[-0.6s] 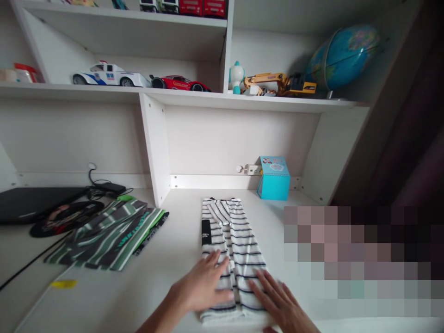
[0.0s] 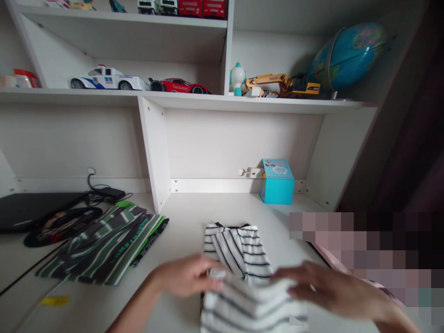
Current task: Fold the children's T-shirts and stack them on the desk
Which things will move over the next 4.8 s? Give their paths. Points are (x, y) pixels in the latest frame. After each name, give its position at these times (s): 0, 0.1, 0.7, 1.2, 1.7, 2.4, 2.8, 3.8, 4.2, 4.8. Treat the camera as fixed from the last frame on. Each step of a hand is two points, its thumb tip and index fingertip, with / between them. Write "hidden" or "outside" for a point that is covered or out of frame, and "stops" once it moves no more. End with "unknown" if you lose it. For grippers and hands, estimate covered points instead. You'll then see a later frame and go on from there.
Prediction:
white T-shirt with black stripes: (241, 277) (243, 263) (236, 252) (245, 195) (239, 237) (242, 249) (245, 246) (324, 231) (361, 240) (366, 249)
left hand: (220, 266)/(221, 269) (221, 240)/(219, 244) (216, 230)/(216, 223) (217, 201)/(223, 195) (259, 280)/(259, 267) (229, 239)/(222, 224) (219, 236)/(214, 229) (299, 243)/(289, 216) (348, 256)/(320, 223) (259, 245)/(258, 233)

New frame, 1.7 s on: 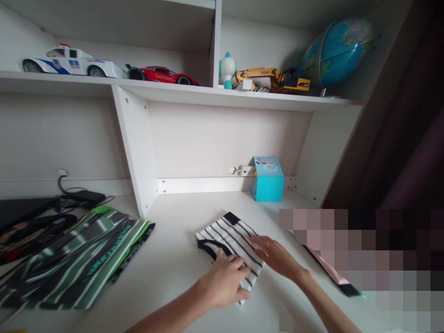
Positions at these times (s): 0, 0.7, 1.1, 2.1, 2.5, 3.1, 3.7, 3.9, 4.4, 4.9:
white T-shirt with black stripes: (230, 246) (233, 258) (236, 254) (310, 234) (344, 238) (352, 247) (339, 248) stops
black T-shirt with white print: (135, 252) (135, 252) (135, 252) (135, 252) (135, 252) (135, 252) (135, 252) (135, 252) (132, 226) (186, 241)
green and grey striped T-shirt: (76, 259) (76, 259) (76, 259) (76, 259) (76, 259) (76, 259) (71, 263) (68, 263) (62, 264) (108, 254)
bright green T-shirt: (132, 248) (132, 248) (132, 248) (132, 248) (132, 248) (132, 248) (132, 248) (132, 248) (122, 234) (135, 249)
left hand: (251, 288)/(251, 273) (220, 242)/(212, 226) (209, 240)/(204, 232) (291, 244)/(281, 216) (336, 253)/(309, 220) (251, 248)/(250, 234) (120, 257)/(124, 253) (116, 260)/(120, 253) (108, 245)/(111, 242) (102, 247)/(101, 243)
right hand: (258, 250)/(249, 240) (233, 235)/(234, 219) (256, 242)/(256, 236) (329, 226)/(316, 216) (367, 230)/(356, 220) (331, 241)/(329, 238) (164, 250)/(160, 252) (131, 258)/(129, 262) (125, 244)/(124, 245) (172, 183)/(170, 186)

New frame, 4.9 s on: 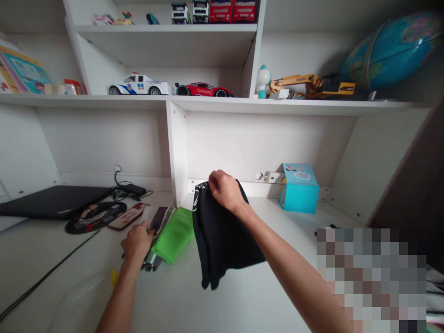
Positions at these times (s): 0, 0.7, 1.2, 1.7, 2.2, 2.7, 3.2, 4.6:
black T-shirt with white print: (223, 233) (227, 243) (276, 251) (286, 174) (285, 266) (283, 269) (276, 264) (269, 266)
left hand: (152, 228)/(150, 226) (220, 263)/(221, 273) (246, 208)/(243, 200) (251, 165)/(255, 163) (296, 307)/(312, 313) (278, 233)/(281, 231) (233, 206)/(236, 206) (250, 232)/(244, 219)
right hand: (213, 182)/(210, 183) (259, 259)/(255, 264) (367, 226)/(339, 213) (351, 136)/(340, 128) (280, 267)/(266, 261) (289, 230)/(286, 219) (315, 216)/(320, 211) (307, 301)/(294, 281)

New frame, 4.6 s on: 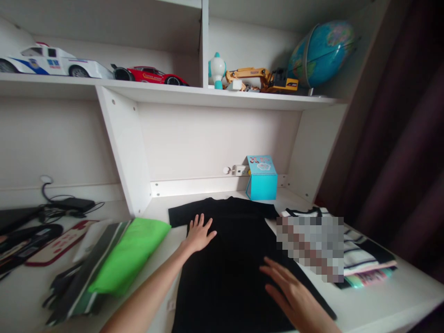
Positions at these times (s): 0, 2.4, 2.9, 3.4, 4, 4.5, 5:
black T-shirt with white print: (236, 264) (240, 259) (239, 258) (240, 255) (234, 254) stops
left hand: (218, 232)/(213, 219) (217, 200)/(212, 195) (214, 204)/(214, 201) (219, 222)/(214, 212) (213, 218)/(210, 211) stops

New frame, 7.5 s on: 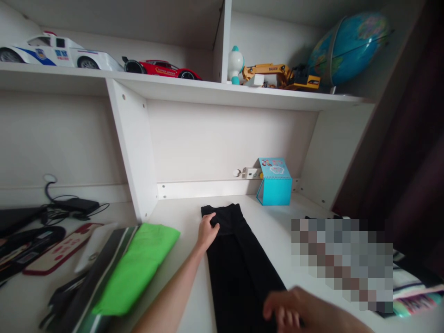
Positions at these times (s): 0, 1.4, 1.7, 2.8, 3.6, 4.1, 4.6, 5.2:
black T-shirt with white print: (241, 266) (233, 250) (234, 249) (245, 276) (245, 269) (246, 264) (241, 261) (260, 207)
right hand: (278, 317)/(268, 312) (237, 204)/(237, 203) (236, 201)/(235, 202) unknown

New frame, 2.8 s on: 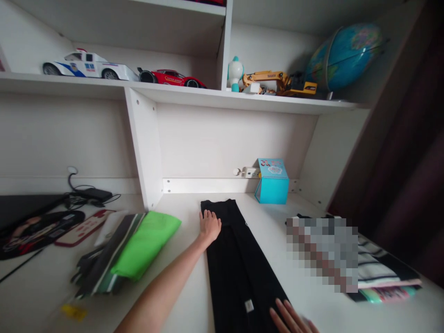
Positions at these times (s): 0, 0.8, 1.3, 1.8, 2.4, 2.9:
black T-shirt with white print: (237, 264) (237, 257) (237, 252) (235, 251) (249, 201) (238, 244)

